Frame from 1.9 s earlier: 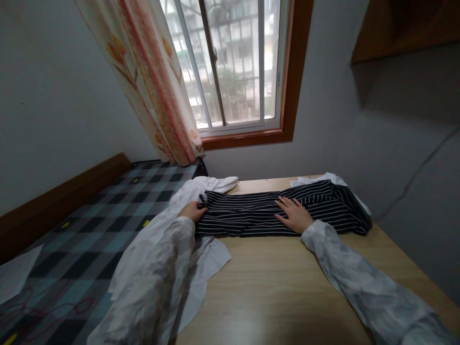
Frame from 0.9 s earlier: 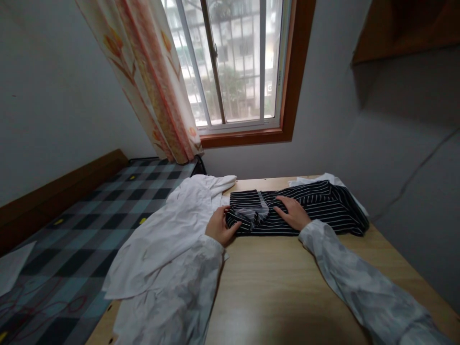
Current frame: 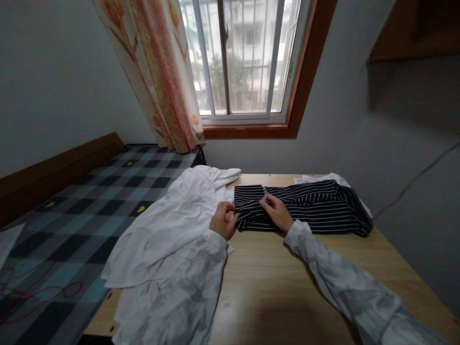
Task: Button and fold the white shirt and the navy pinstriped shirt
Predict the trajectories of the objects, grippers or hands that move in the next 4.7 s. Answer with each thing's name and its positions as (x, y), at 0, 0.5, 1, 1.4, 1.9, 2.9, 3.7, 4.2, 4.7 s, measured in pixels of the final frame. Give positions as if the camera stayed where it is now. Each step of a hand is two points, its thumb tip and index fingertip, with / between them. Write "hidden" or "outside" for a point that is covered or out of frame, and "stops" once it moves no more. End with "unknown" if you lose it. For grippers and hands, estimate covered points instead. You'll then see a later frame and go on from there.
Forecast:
navy pinstriped shirt: (302, 209) (302, 209) (302, 208) (303, 208) (301, 209) (299, 208) (297, 212) (284, 217) (283, 221)
left hand: (238, 212)/(236, 211) (242, 228)/(245, 225) (241, 230)/(246, 229) (241, 230)/(245, 228) (245, 221)/(243, 223) (244, 208)/(235, 207) (239, 210)/(237, 208) (226, 210)/(224, 208) (223, 202)/(222, 208)
right hand: (259, 202)/(262, 206) (272, 203)/(276, 210) (259, 211)/(265, 213) (261, 200)/(265, 197) (269, 203)/(278, 210) (271, 220)/(279, 222) (271, 213)/(272, 199) (290, 220)/(290, 205) (257, 211)/(263, 213)

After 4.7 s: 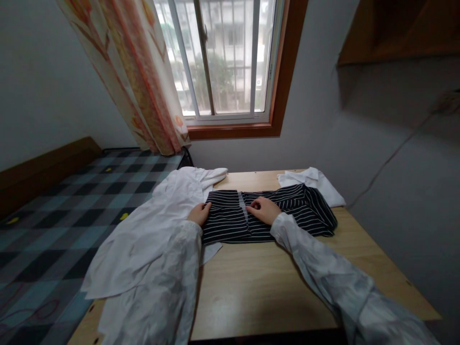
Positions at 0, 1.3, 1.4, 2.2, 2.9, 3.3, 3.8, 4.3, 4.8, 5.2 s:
navy pinstriped shirt: (270, 216) (272, 215) (272, 215) (271, 215) (270, 214) (267, 212) (253, 205) (261, 203) (272, 203) (265, 203)
left hand: (211, 202)/(210, 209) (220, 212)/(216, 213) (219, 211)/(216, 212) (220, 210)/(214, 209) (216, 207)/(213, 206) (211, 202)/(211, 201) unknown
right hand: (245, 209)/(251, 210) (244, 196)/(252, 195) (241, 195)/(251, 194) (250, 206)/(250, 199) (256, 219)/(258, 213) (265, 217)/(266, 200) (250, 207)/(252, 192) (265, 204)/(263, 194) (285, 188)/(277, 194) (266, 189)/(271, 192)

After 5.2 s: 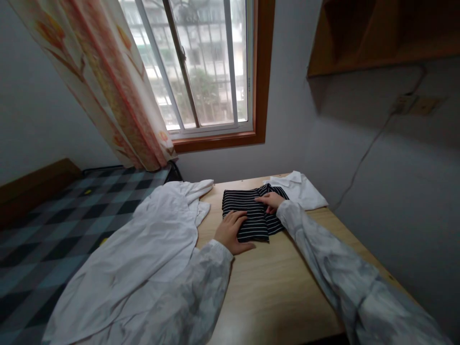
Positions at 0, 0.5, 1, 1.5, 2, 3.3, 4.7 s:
navy pinstriped shirt: (252, 212) (254, 206) (259, 209) (259, 214) (262, 216) (248, 219) (240, 225)
left hand: (255, 245)/(251, 219) (252, 225)/(260, 213) (239, 205)/(235, 206) (244, 212)/(234, 207) (252, 211)/(247, 195) (219, 233)/(228, 218) unknown
right hand: (253, 198)/(258, 200) (262, 185)/(260, 183) (273, 194)/(274, 191) (274, 197)/(275, 190) (271, 201)/(272, 188) (266, 231)/(263, 219) (269, 230)/(266, 220)

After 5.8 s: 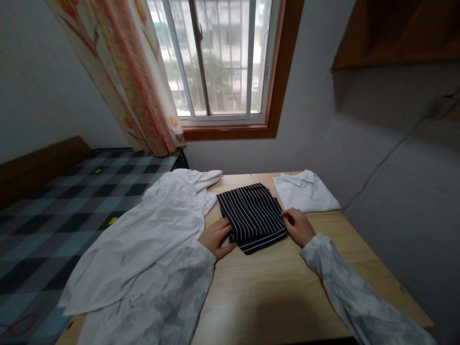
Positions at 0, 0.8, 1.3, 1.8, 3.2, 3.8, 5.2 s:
navy pinstriped shirt: (252, 217) (251, 218) (254, 206) (251, 224) (246, 220) stops
left hand: (235, 244)/(238, 231) (229, 235)/(233, 232) (224, 194)/(228, 200) (223, 197)/(220, 205) (241, 234)/(238, 212) (241, 230)/(242, 225) (245, 225)/(245, 227)
right hand: (284, 217)/(281, 217) (284, 237)/(278, 233) (280, 190)/(277, 193) (264, 196)/(269, 199) (258, 226)/(258, 204) (251, 227)/(252, 220) (249, 226)/(250, 227)

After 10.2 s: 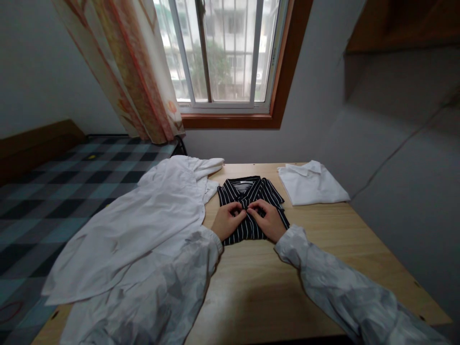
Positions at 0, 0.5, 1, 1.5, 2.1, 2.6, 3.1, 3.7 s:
left hand: (246, 212)/(244, 215) (246, 209)/(245, 212) (247, 208)/(246, 209) (247, 208)/(247, 209) (248, 209)/(246, 209) (235, 204)/(233, 199) unknown
right hand: (249, 209)/(249, 211) (249, 209)/(246, 208) (249, 208)/(248, 208) (250, 209)/(248, 207) (250, 207)/(250, 210) (254, 206)/(256, 197) (269, 195)/(270, 190) (254, 196)/(253, 182)

